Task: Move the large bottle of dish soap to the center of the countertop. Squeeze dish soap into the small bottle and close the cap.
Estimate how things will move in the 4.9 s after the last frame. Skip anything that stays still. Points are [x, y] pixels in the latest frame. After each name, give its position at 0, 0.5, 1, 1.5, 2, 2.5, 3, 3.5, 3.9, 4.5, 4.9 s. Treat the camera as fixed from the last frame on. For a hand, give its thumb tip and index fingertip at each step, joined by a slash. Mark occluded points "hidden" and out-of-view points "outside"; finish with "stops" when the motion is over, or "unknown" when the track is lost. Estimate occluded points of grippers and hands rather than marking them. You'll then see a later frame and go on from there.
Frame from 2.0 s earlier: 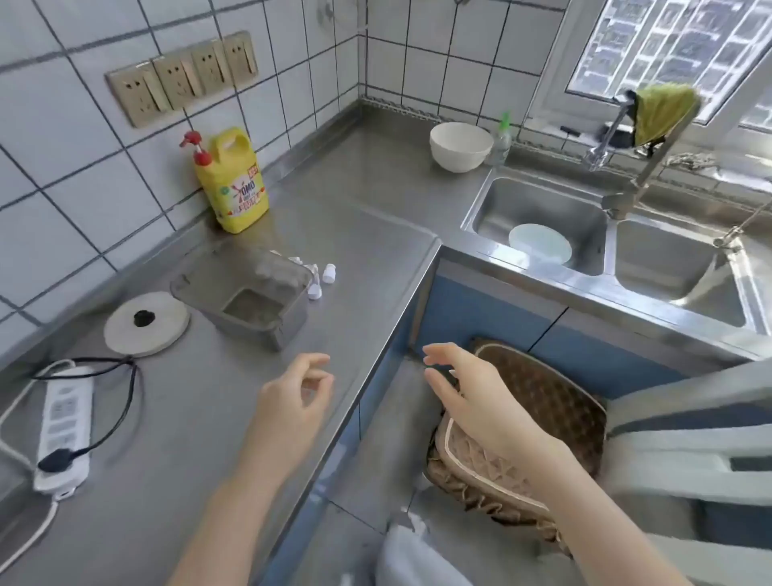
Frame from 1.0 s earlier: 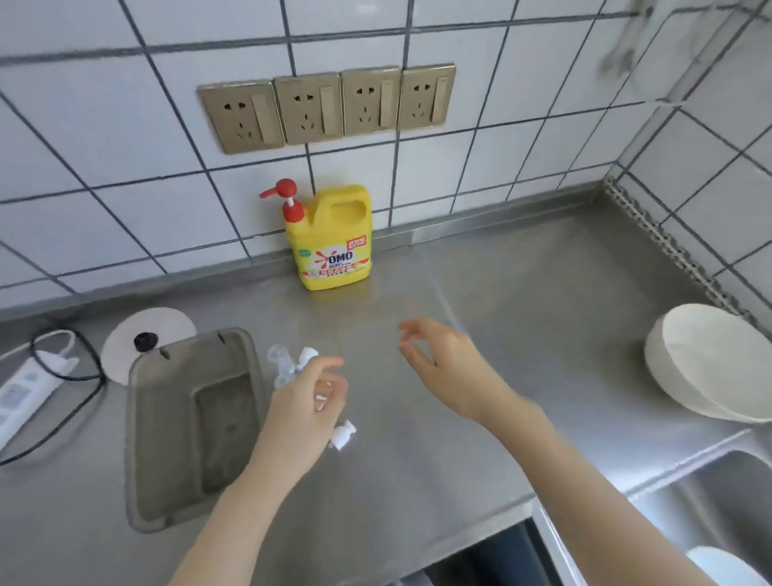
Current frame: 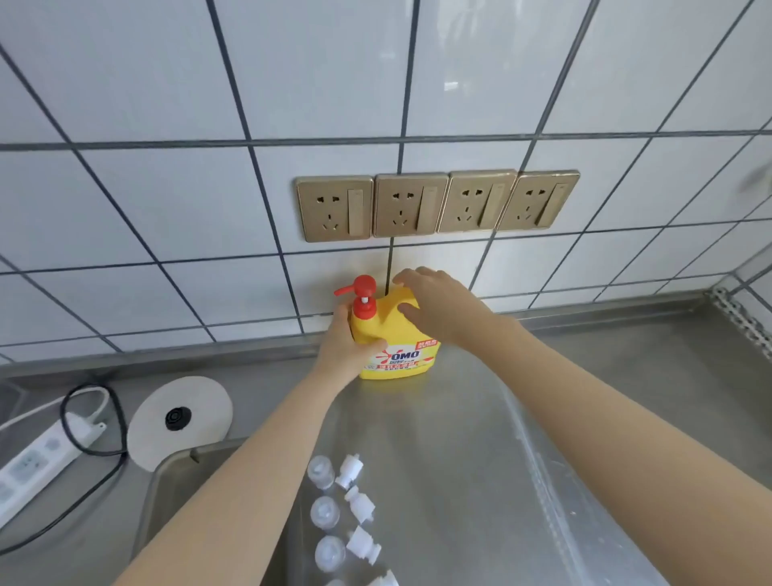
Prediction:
large yellow dish soap bottle with red pump: [396, 338] [423, 387] [491, 532] [463, 567] [466, 575] outside stops
small clear bottle with white base: [335, 582] [335, 582] [335, 582] [335, 582] [335, 582] [335, 582] [335, 582] outside outside outside outside
left hand: [390, 347]/[363, 307] [416, 410]/[391, 360] [484, 577]/[445, 502] outside/[420, 543] outside/[439, 562] outside outside outside outside outside outside
right hand: [400, 305]/[395, 276] [433, 384]/[422, 356] [525, 548]/[501, 503] outside/[476, 541] outside/[479, 536] outside/[419, 565] outside/[428, 564] outside/[426, 553] outside/[417, 563] outside/[411, 559] outside/[418, 561]

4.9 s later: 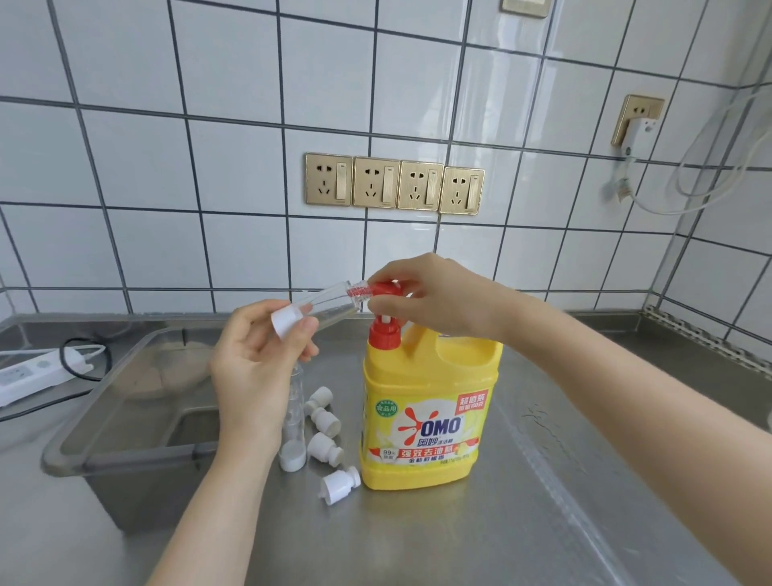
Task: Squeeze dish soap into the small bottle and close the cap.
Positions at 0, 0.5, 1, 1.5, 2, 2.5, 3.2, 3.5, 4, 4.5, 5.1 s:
small clear bottle with white base: [316, 309] [319, 309] [320, 314] [318, 330] [318, 311] [319, 330] [321, 312] [321, 316] [318, 334] [318, 313] [320, 324]
left hand: [306, 321]/[290, 307] [299, 333]/[277, 292] [295, 334]/[284, 307] [294, 344]/[292, 328] [296, 333]/[284, 305] [303, 346]/[291, 329] [299, 334]/[283, 302] [298, 338]/[289, 316] [298, 350]/[296, 330] [296, 330]/[288, 295] [296, 334]/[296, 318]
right hand: [368, 293]/[367, 292] [355, 254]/[349, 279] [364, 284]/[367, 303] [379, 300]/[382, 312] [353, 269]/[356, 283] [355, 290]/[360, 296] [349, 259]/[348, 275] [357, 273]/[368, 275] [352, 288]/[364, 293] [340, 269]/[353, 281] [341, 279]/[359, 288]

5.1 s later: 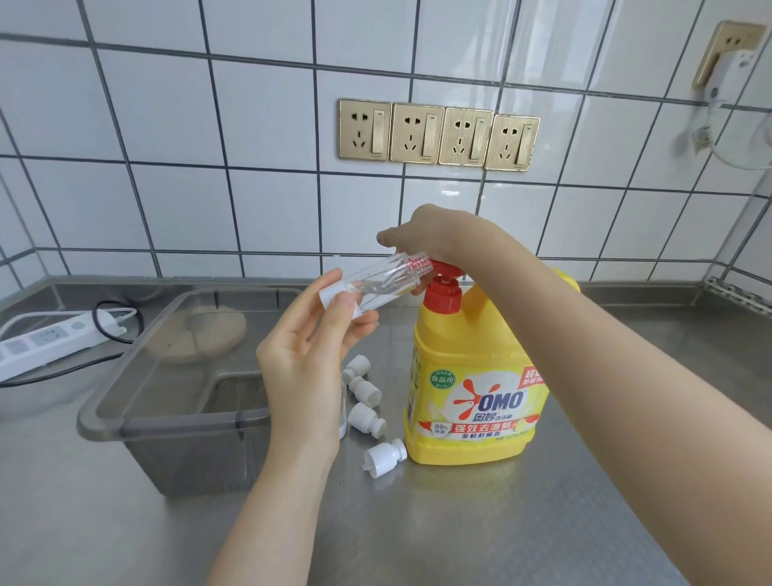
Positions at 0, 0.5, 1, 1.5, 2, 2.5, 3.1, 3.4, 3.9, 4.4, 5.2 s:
small clear bottle with white base: [370, 284] [371, 273] [374, 270] [372, 292] [373, 268] [375, 277] [373, 273] [373, 271] [368, 295] [369, 285] [373, 308]
left hand: [344, 294]/[345, 275] [337, 290]/[327, 247] [348, 294]/[339, 264] [347, 311]/[344, 283] [354, 293]/[336, 249] [354, 299]/[342, 262] [350, 291]/[333, 250] [349, 295]/[337, 254] [355, 313]/[345, 288] [355, 305]/[343, 279] [368, 323]/[355, 308]
right hand: [387, 236]/[405, 248] [397, 222]/[413, 232] [401, 224]/[419, 229] [404, 241]/[411, 247] [394, 204]/[398, 219] [399, 239]/[416, 241] [398, 223]/[410, 238] [404, 219]/[408, 234] [403, 241]/[407, 250] [405, 224]/[411, 239] [397, 244]/[409, 250]

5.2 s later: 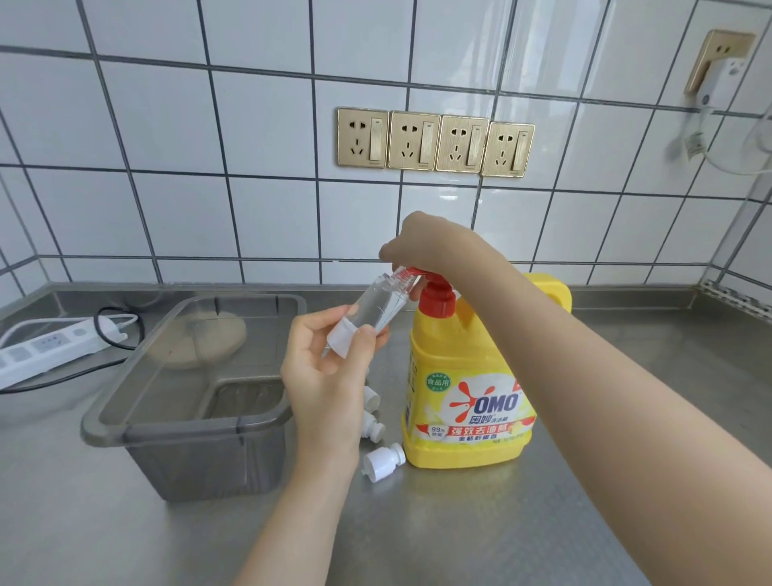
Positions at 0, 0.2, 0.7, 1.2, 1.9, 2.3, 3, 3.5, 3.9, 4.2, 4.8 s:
small clear bottle with white base: [370, 314] [372, 317] [381, 313] [391, 312] [355, 443] [322, 526] [334, 536] [357, 563] [351, 566] [355, 573] [353, 560]
small white bottle cap: [382, 462] [382, 462] [382, 462] [382, 462] [382, 462] [382, 462] [392, 479] [397, 513] [389, 518] [402, 529] [394, 518]
left hand: [366, 329]/[353, 314] [384, 329]/[361, 310] [391, 325]/[374, 293] [407, 331]/[384, 296] [370, 470]/[346, 425] [338, 544]/[315, 508] [351, 558]/[334, 508] [374, 584]/[366, 525] [367, 585]/[363, 522] outside/[373, 530] [368, 573]/[365, 519]
right hand: [394, 251]/[406, 257] [398, 246]/[409, 253] [395, 245]/[410, 254] [399, 224]/[398, 238] [378, 236]/[371, 262] [386, 460]/[374, 431] [377, 494]/[374, 431] [396, 531]/[361, 501] [390, 537]/[354, 510] [366, 523]/[429, 525] [372, 519]/[381, 490]

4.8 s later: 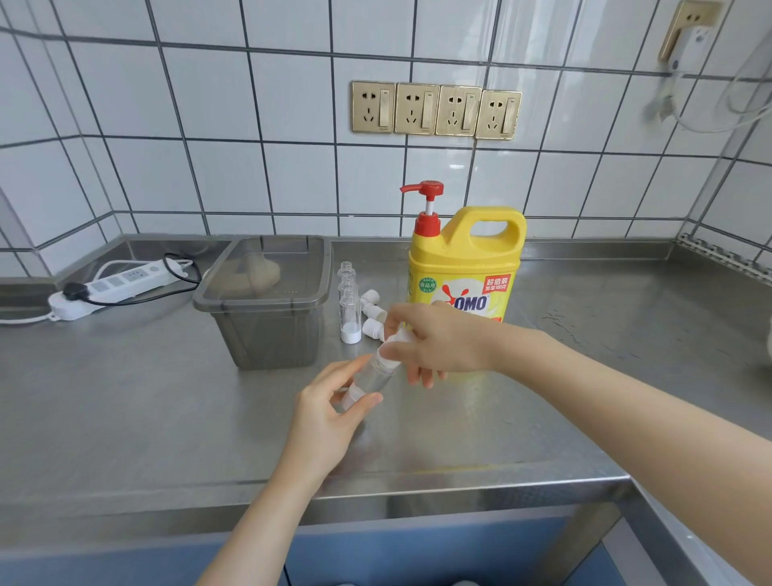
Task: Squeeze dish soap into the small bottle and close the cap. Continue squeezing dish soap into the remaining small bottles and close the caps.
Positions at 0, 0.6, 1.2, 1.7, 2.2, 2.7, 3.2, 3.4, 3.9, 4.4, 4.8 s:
small clear bottle with white base: [368, 379] [370, 382] [367, 378] [365, 373] [493, 347] [523, 319] [507, 293] [508, 291] [513, 286] hidden hidden
small white bottle cap: [393, 350] [393, 354] [387, 350] [393, 343] [505, 314] [530, 294] [524, 282] [522, 277] [515, 264] hidden hidden
small clear bottle with white base: [350, 315] [350, 315] [350, 315] [350, 315] [350, 315] [350, 315] [349, 312] [349, 312] [369, 338] [394, 241] [385, 221]
left hand: [378, 395]/[376, 353] [380, 397]/[377, 357] [377, 394]/[371, 357] [377, 391]/[370, 351] [428, 367]/[416, 341] [361, 334]/[331, 310] [354, 325]/[336, 310] [354, 325]/[341, 316] [380, 352]/[366, 336] [404, 251]/[389, 235] [396, 229]/[383, 208]
right hand: [380, 348]/[385, 337] [374, 331]/[401, 353] [376, 340]/[384, 349] [379, 347]/[403, 357] [484, 338]/[493, 318] [520, 314]/[529, 298] [498, 280]/[508, 269] [492, 287]/[508, 274] [522, 331]/[517, 321] [465, 178]/[453, 166] [429, 182]/[413, 183]

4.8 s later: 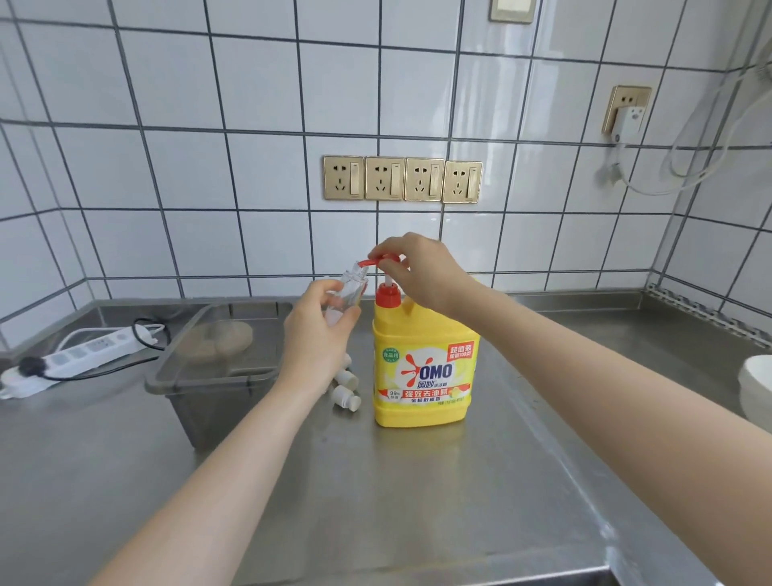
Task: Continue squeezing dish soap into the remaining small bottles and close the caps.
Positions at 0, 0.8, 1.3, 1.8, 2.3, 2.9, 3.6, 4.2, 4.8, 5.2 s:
large yellow dish soap bottle with red pump: [425, 356] [425, 356] [419, 355] [416, 355] [414, 351] stops
small clear bottle with white base: [344, 295] [337, 277] [336, 281] [335, 286] [336, 276] [338, 289] [335, 279] [336, 292] [333, 279] [335, 281]
left hand: [355, 303]/[342, 282] [325, 276]/[312, 257] [319, 291]/[304, 266] [319, 296]/[307, 278] [313, 294]/[302, 270] [317, 301]/[312, 291] [317, 295]/[303, 270] [318, 304]/[314, 289] [318, 295]/[306, 283] [321, 298]/[306, 285]
right hand: [385, 257]/[371, 257] [359, 211]/[359, 253] [366, 237]/[373, 261] [375, 257]/[375, 263] [371, 238]/[369, 246] [371, 261]/[375, 262] [369, 235]/[366, 243] [366, 260]/[371, 261] [364, 228]/[362, 236] [364, 254]/[369, 258]

